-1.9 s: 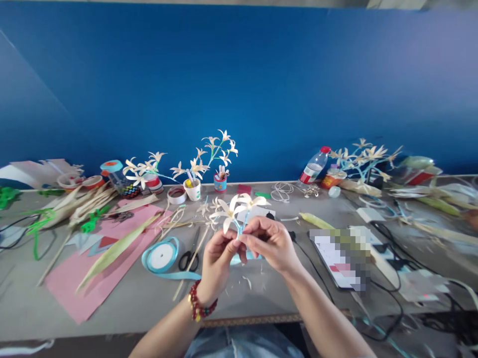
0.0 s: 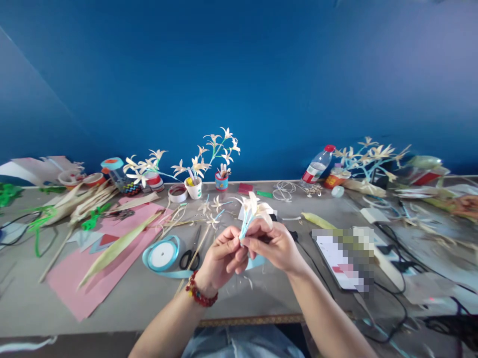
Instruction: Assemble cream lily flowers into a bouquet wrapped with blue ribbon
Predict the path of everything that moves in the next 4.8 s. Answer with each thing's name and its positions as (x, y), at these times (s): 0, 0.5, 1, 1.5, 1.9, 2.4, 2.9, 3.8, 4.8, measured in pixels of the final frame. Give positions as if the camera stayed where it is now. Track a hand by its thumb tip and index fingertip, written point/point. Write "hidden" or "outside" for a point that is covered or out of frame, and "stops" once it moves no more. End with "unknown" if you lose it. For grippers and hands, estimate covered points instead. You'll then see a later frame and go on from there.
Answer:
cream lily bunch with blue-wrapped stems: (249, 213) (249, 212) (242, 212) (234, 215) (235, 216) (227, 219) (223, 216) (225, 213) (236, 215)
light blue ribbon: (183, 273) (186, 275) (185, 275) (236, 267) (236, 271) (236, 263) (235, 277) (236, 271) (237, 275)
left hand: (239, 238)/(239, 246) (241, 242)/(240, 245) (239, 242)/(241, 247) (239, 233)/(235, 235) (239, 235)/(235, 238) (238, 230)/(236, 232) (232, 235)/(231, 238) (233, 232)/(233, 242) (237, 237)/(235, 240)
right hand: (242, 240)/(247, 242) (238, 242)/(246, 239) (241, 238)/(247, 240) (239, 240)/(243, 243) (242, 243)/(243, 245) (242, 236)/(247, 247) (239, 242)/(242, 249) (241, 238)/(241, 246) (243, 246)/(244, 253)

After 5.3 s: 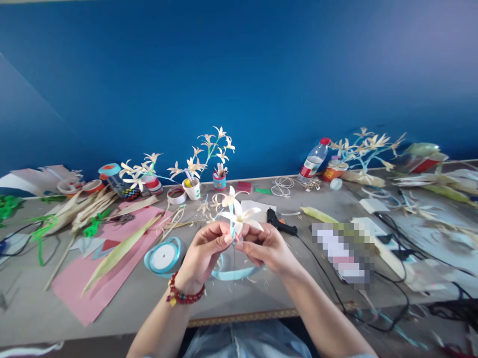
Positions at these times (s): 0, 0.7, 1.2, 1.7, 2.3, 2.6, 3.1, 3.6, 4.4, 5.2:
cream lily bunch with blue-wrapped stems: (235, 215) (229, 210) (226, 211) (226, 207) (226, 205) (227, 206) (227, 208) (225, 212) (219, 213) (216, 213)
light blue ribbon: (234, 274) (235, 271) (235, 272) (231, 265) (230, 264) (229, 268) (228, 268) (225, 266) (226, 271) (228, 256)
left hand: (232, 235)/(230, 240) (230, 230)/(228, 238) (228, 225)/(226, 231) (229, 223)/(224, 227) (228, 222)/(224, 226) (230, 223)/(226, 229) (230, 225)/(228, 232) (227, 232)/(226, 237) (228, 235)/(226, 234) (231, 233)/(228, 234)
right hand: (236, 244)/(239, 243) (243, 239)/(239, 246) (239, 243)/(236, 235) (240, 236)/(239, 239) (242, 232)/(240, 238) (239, 234)/(237, 236) (242, 232)/(239, 241) (232, 243)/(233, 243) (235, 239)/(236, 247) (237, 237)/(239, 246)

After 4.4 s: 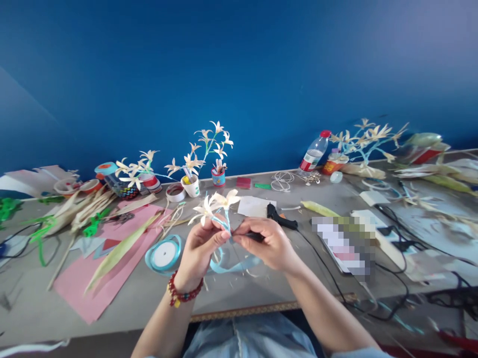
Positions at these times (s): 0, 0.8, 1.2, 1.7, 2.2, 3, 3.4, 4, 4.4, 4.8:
light blue ribbon: (226, 268) (228, 253) (231, 257) (231, 256) (233, 269) (234, 269) (233, 270) (223, 261) stops
left hand: (227, 231)/(225, 231) (230, 230)/(227, 231) (225, 226)/(226, 233) (231, 228)/(226, 239) (231, 229)/(230, 239) (234, 234)/(233, 244) (234, 235)/(236, 244) (232, 233)/(229, 238) (228, 227)/(222, 239) (230, 229)/(223, 241)
right hand: (235, 236)/(236, 243) (236, 234)/(238, 242) (235, 236)/(235, 238) (242, 235)/(242, 242) (238, 241)/(243, 244) (241, 247)/(244, 248) (239, 248)/(241, 253) (239, 240)/(240, 251) (246, 239)/(239, 242) (243, 238)/(242, 247)

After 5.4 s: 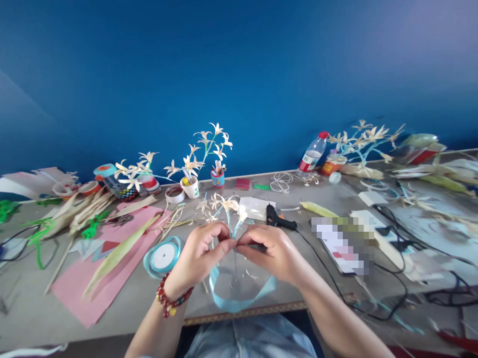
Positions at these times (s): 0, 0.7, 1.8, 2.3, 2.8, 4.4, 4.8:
cream lily bunch with blue-wrapped stems: (230, 213) (242, 210) (245, 208) (246, 203) (246, 205) (175, 217) (169, 232)
light blue ribbon: (232, 305) (233, 310) (229, 310) (231, 309) (233, 300) (198, 277) (194, 298)
left hand: (233, 238)/(225, 248) (236, 240)/(233, 240) (230, 235)/(233, 235) (230, 237)/(237, 230) (233, 232)/(238, 229) (195, 234)/(192, 233) (193, 245)/(192, 245)
right hand: (237, 247)/(238, 252) (241, 240)/(245, 251) (244, 233)/(243, 243) (244, 227)/(246, 240) (243, 229)/(242, 238) unknown

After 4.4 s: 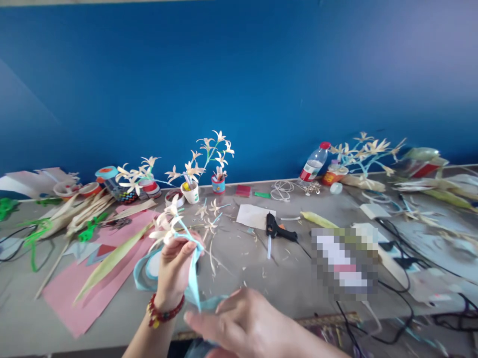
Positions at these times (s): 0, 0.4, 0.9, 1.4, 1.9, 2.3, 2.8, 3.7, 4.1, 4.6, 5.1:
cream lily bunch with blue-wrapped stems: (173, 224) (166, 240) (183, 225) (209, 221) (209, 222) (209, 222) (211, 220) (210, 221) (212, 220) (216, 219) (211, 219)
light blue ribbon: (194, 288) (189, 312) (185, 318) (202, 315) (201, 317) (201, 314) (202, 312) (199, 314) (201, 314) (202, 318) (205, 317)
single cream lily stem: (215, 208) (215, 208) (217, 209) (227, 225) (229, 230) (231, 227) (233, 225) (229, 222) (229, 222) (229, 222) hidden
left hand: (193, 242)/(190, 242) (190, 254)/(190, 254) (198, 245)/(194, 246) (222, 247)/(217, 248) (223, 250)/(219, 250) (223, 250)/(219, 251) (223, 246)/(219, 247) (222, 244)/(218, 246) (224, 245)/(219, 245) (224, 243)/(220, 246) (222, 241)/(218, 244)

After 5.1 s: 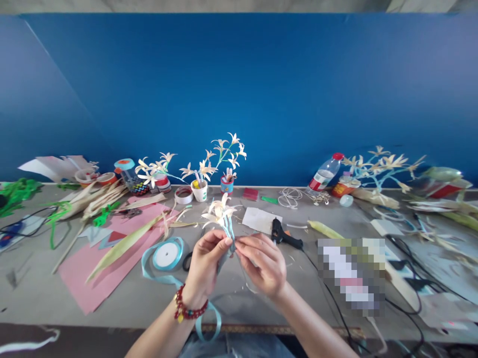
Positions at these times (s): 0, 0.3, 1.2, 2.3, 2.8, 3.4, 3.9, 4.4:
cream lily bunch with blue-wrapped stems: (222, 216) (218, 213) (217, 210) (216, 218) (222, 224) (228, 224) stops
light blue ribbon: (211, 307) (214, 312) (219, 314) (229, 283) (247, 287) (240, 293) (247, 291) (239, 291)
left hand: (231, 238)/(227, 241) (230, 236)/(225, 237) (228, 232)/(225, 234) (235, 240)/(230, 237) (238, 246)/(235, 245) (242, 244)/(238, 243) (242, 244)/(240, 247) (242, 246)/(240, 249)
right hand: (243, 252)/(233, 248) (239, 251)/(230, 242) (235, 243)/(229, 235) (246, 245)/(238, 244) (251, 250)/(244, 249) (249, 254)/(243, 248) (254, 255)/(246, 252) (265, 265)/(258, 257)

